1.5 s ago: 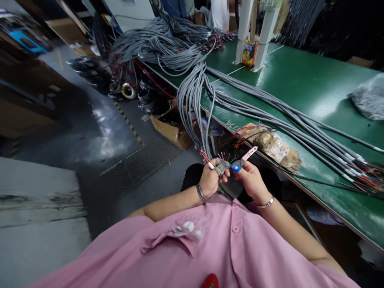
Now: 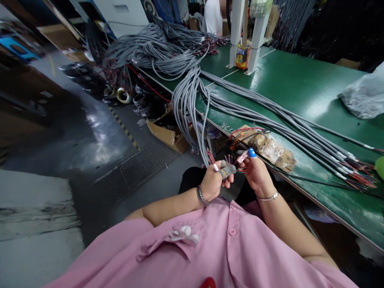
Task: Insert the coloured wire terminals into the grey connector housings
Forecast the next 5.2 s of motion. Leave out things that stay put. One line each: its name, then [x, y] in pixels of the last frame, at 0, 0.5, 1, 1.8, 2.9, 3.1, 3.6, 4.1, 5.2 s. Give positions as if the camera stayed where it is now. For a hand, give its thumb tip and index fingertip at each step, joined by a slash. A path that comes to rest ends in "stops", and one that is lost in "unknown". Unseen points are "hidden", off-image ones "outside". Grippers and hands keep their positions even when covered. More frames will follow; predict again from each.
grey cable with coloured wire ends: [214, 166] [215, 168] [212, 166] [212, 168] [213, 166] [212, 170] [210, 176] [215, 172] [209, 169]
left hand: [235, 167]/[229, 174] [236, 168]/[230, 175] [230, 166]/[228, 171] [230, 167]/[227, 174] [232, 166]/[229, 173] [231, 171]/[227, 177] [240, 188]/[233, 192] [232, 173]/[229, 180] [226, 171]/[225, 177]
right hand: [250, 151]/[243, 156] [255, 150]/[243, 155] [253, 150]/[245, 155] [258, 153]/[245, 157] [256, 152]/[243, 156] [250, 161]/[239, 168] [233, 174]/[235, 178] [238, 176]/[238, 177] [233, 167]/[235, 172]

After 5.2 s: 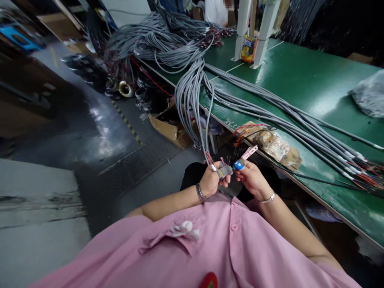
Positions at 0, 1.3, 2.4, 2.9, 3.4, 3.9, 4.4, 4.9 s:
grey cable with coloured wire ends: [212, 166] [212, 166] [220, 166] [221, 163] [221, 164] [217, 163] [220, 163] [214, 165]
left hand: [230, 167]/[228, 173] [233, 168]/[230, 173] [240, 168]/[238, 174] [241, 164]/[237, 169] [240, 165]/[237, 171] [236, 163]/[234, 168] [239, 163]/[235, 169] [230, 163]/[234, 164]
right hand: [237, 164]/[239, 169] [255, 154]/[245, 158] [263, 146]/[246, 152] [255, 148]/[249, 154] [259, 148]/[249, 153] [260, 148]/[247, 153] [258, 148]/[248, 152] [258, 159]/[249, 161]

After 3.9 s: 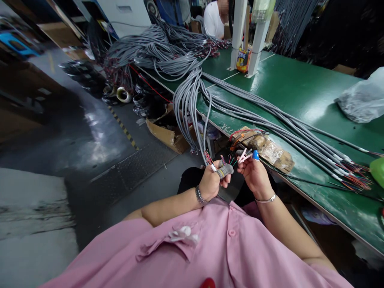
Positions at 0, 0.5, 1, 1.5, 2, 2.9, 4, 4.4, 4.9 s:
grey cable with coloured wire ends: [213, 166] [216, 166] [211, 168] [206, 182] [203, 184] [210, 181] [214, 175] [210, 172] [209, 171]
left hand: [232, 166]/[230, 172] [234, 166]/[231, 172] [226, 166]/[231, 168] [237, 195]/[238, 176] [235, 207]/[240, 181] [230, 184]/[235, 179] [234, 185]/[231, 188] [230, 176]/[228, 180] [229, 176]/[226, 180]
right hand: [254, 152]/[242, 156] [252, 152]/[243, 156] [253, 162]/[244, 164] [229, 194]/[229, 186] [234, 193]/[234, 192] [230, 188]/[231, 185] [233, 178]/[234, 179] [235, 177]/[237, 179] [234, 176]/[232, 174]

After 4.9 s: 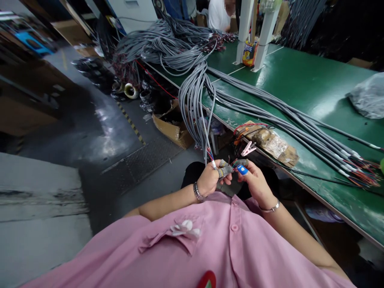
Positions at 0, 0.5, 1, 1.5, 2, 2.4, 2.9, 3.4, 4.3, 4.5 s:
grey cable with coloured wire ends: [213, 163] [211, 164] [211, 166] [214, 166] [214, 165] [214, 166] [211, 163] [211, 161] [225, 154] [225, 154]
left hand: [232, 168]/[229, 172] [229, 168]/[227, 172] [229, 173]/[226, 178] [232, 173]/[228, 177] [231, 170]/[227, 174] [232, 170]/[228, 174] [229, 165]/[227, 170] [228, 164]/[225, 168] [240, 166]/[236, 167] [239, 166]/[236, 168]
right hand: [238, 168]/[236, 166] [236, 167]/[237, 169] [239, 167]/[236, 161] [233, 167]/[236, 162] [236, 168]/[235, 167] [234, 168]/[235, 169] [234, 168]/[235, 170] [233, 170]/[235, 173] [255, 145]/[247, 148] [255, 145]/[248, 147]

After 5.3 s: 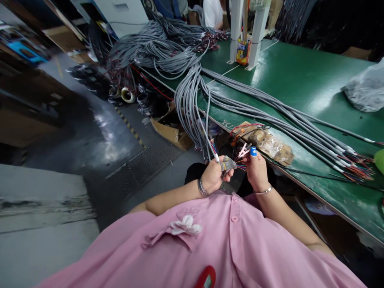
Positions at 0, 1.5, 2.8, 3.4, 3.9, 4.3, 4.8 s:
grey cable with coloured wire ends: [216, 158] [216, 159] [214, 158] [212, 161] [212, 159] [214, 160] [212, 165]
right hand: [253, 149]/[246, 153] [250, 145]/[244, 148] [251, 145]/[243, 148] [253, 147]/[245, 149] [249, 148]/[244, 149] [250, 148]/[244, 149] [246, 158]/[240, 164]

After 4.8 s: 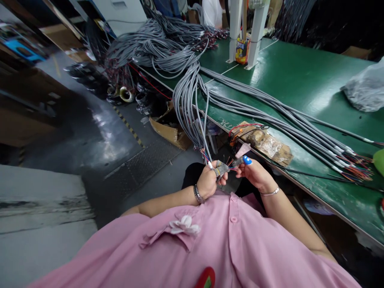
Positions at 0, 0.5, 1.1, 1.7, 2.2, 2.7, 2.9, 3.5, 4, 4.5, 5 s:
grey cable with coloured wire ends: [210, 165] [212, 170] [215, 166] [208, 163] [211, 165] [209, 164] [210, 164] [208, 164] [206, 163] [208, 158] [216, 155]
left hand: [227, 166]/[225, 171] [238, 183]/[233, 185] [233, 169]/[230, 172] [226, 165]/[224, 167] [227, 167]/[225, 170] [226, 165]/[224, 168] [226, 165]/[224, 168] [225, 164]/[223, 168] [223, 163]/[221, 167] [226, 164]/[226, 167] [233, 163]/[232, 165]
right hand: [244, 159]/[238, 164] [231, 173]/[231, 175] [238, 171]/[238, 171] [232, 164]/[235, 168] [226, 163]/[230, 166] [228, 161]/[228, 163] [227, 161]/[227, 164] [228, 163]/[230, 165] [229, 166]/[229, 164] [255, 150]/[242, 155] [251, 146]/[242, 151]

